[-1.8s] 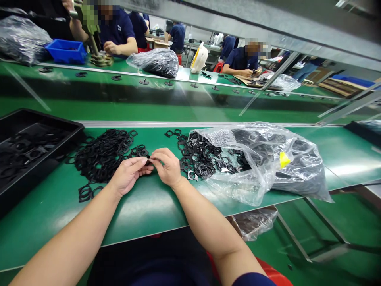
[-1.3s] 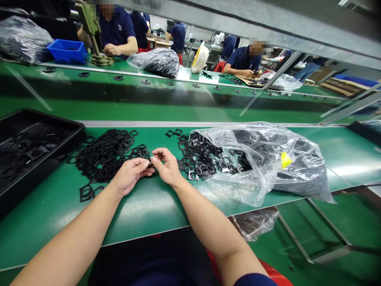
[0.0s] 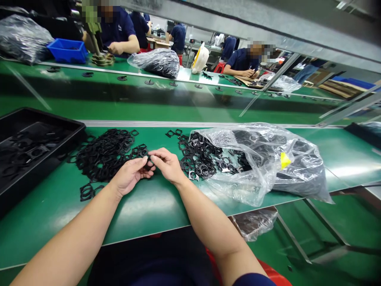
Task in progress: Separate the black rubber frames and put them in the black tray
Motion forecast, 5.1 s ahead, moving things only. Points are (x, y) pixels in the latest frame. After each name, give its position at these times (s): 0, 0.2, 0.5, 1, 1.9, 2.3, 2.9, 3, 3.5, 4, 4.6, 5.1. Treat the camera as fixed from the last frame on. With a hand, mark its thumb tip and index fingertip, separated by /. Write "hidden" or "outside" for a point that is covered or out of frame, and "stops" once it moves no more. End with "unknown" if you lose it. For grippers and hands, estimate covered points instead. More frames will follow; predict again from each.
black rubber frame: (149, 161) (150, 158) (149, 157) (149, 157) (148, 159) (150, 158) (149, 160) (149, 161) (136, 156) (50, 143) hidden hidden
left hand: (148, 158)/(152, 164) (151, 161)/(151, 157) (150, 160)/(151, 155) (151, 163)/(151, 157) (149, 162)/(151, 158) (146, 160)/(149, 158) (148, 160)/(143, 151) (149, 161)/(142, 152) (140, 155)/(133, 150) (66, 143)/(60, 136) (168, 140)/(168, 135) (192, 150)/(188, 141)
right hand: (152, 157)/(149, 154) (153, 154)/(154, 155) (153, 156)/(153, 153) (152, 157)/(152, 159) (151, 158)/(150, 157) (155, 152)/(154, 153) (151, 159)/(150, 156) (151, 160)/(152, 158) (155, 153)/(154, 154) (149, 168)/(146, 161) (153, 160)/(150, 159) (153, 165)/(150, 158)

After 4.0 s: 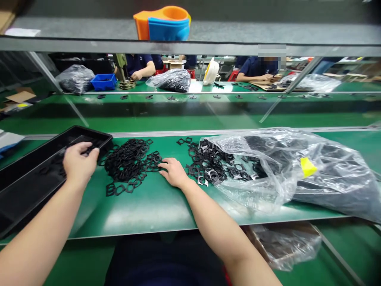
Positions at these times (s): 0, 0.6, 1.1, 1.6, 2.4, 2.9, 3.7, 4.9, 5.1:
black rubber frame: hidden hidden (194, 150) (182, 145) (157, 158) (162, 158) stops
left hand: (100, 149)/(97, 144) (177, 147)/(177, 143) (200, 157)/(197, 148) (185, 146)/(187, 145) (162, 160)/(157, 151) (165, 162)/(163, 156) (165, 163)/(165, 157) (165, 161)/(162, 152) (162, 156)/(161, 157)
right hand: (160, 172)/(158, 166) (163, 165)/(162, 164) (163, 169)/(162, 164) (163, 168)/(162, 168) (165, 160)/(166, 156) stops

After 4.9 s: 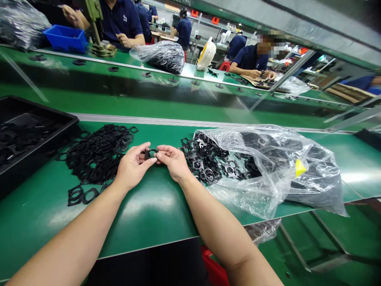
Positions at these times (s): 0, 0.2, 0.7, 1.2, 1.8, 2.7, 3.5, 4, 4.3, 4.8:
left hand: (156, 159)/(151, 145) (151, 152)/(149, 151) (150, 152)/(148, 155) (150, 152)/(152, 152) (150, 152)/(149, 153) (152, 154)/(154, 156) (152, 156)/(154, 156) (152, 154)/(154, 153) stops
right hand: (156, 154)/(158, 149) (156, 154)/(157, 150) (154, 156)/(155, 152) (154, 156)/(156, 152) (155, 155)/(157, 149) (155, 156)/(155, 155) (156, 155)/(155, 158) (159, 151)/(161, 146) (157, 154)/(159, 155) (156, 154)/(159, 155)

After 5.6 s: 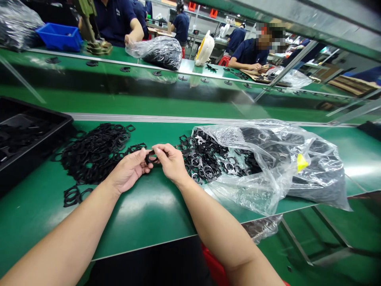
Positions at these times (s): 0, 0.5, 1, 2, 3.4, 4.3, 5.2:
left hand: (149, 152)/(155, 153) (153, 156)/(154, 150) (152, 156)/(153, 150) (150, 156)/(153, 150) (150, 154)/(149, 147) (151, 156)/(148, 146) (148, 154)/(142, 143)

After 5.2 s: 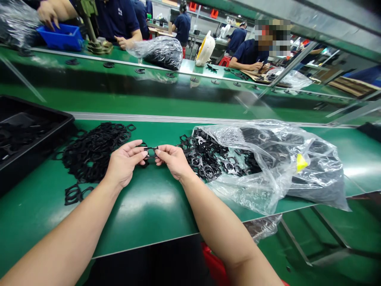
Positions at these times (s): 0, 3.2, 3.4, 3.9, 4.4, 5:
black rubber frame: hidden (139, 153) (144, 153) (155, 153) (153, 153) (154, 150)
left hand: (149, 153)/(143, 142) (150, 151)/(138, 142) (152, 152)/(143, 140) (160, 158)/(154, 146) (159, 156)/(151, 145) (155, 155)/(151, 144)
right hand: (154, 150)/(155, 151) (151, 156)/(144, 152) (152, 154)/(148, 148) (159, 146)/(160, 143) stops

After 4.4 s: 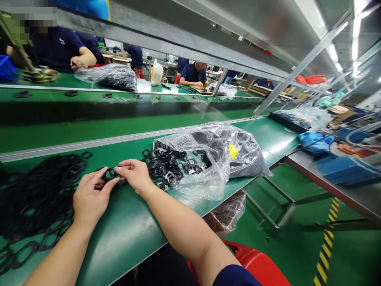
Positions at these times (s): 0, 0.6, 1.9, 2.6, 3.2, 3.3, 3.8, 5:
left hand: (116, 177)/(107, 167) (112, 176)/(107, 167) (113, 178)/(111, 167) (105, 173)/(107, 171) stops
right hand: (112, 168)/(116, 166) (113, 169)/(115, 166) (111, 174)/(114, 166) stops

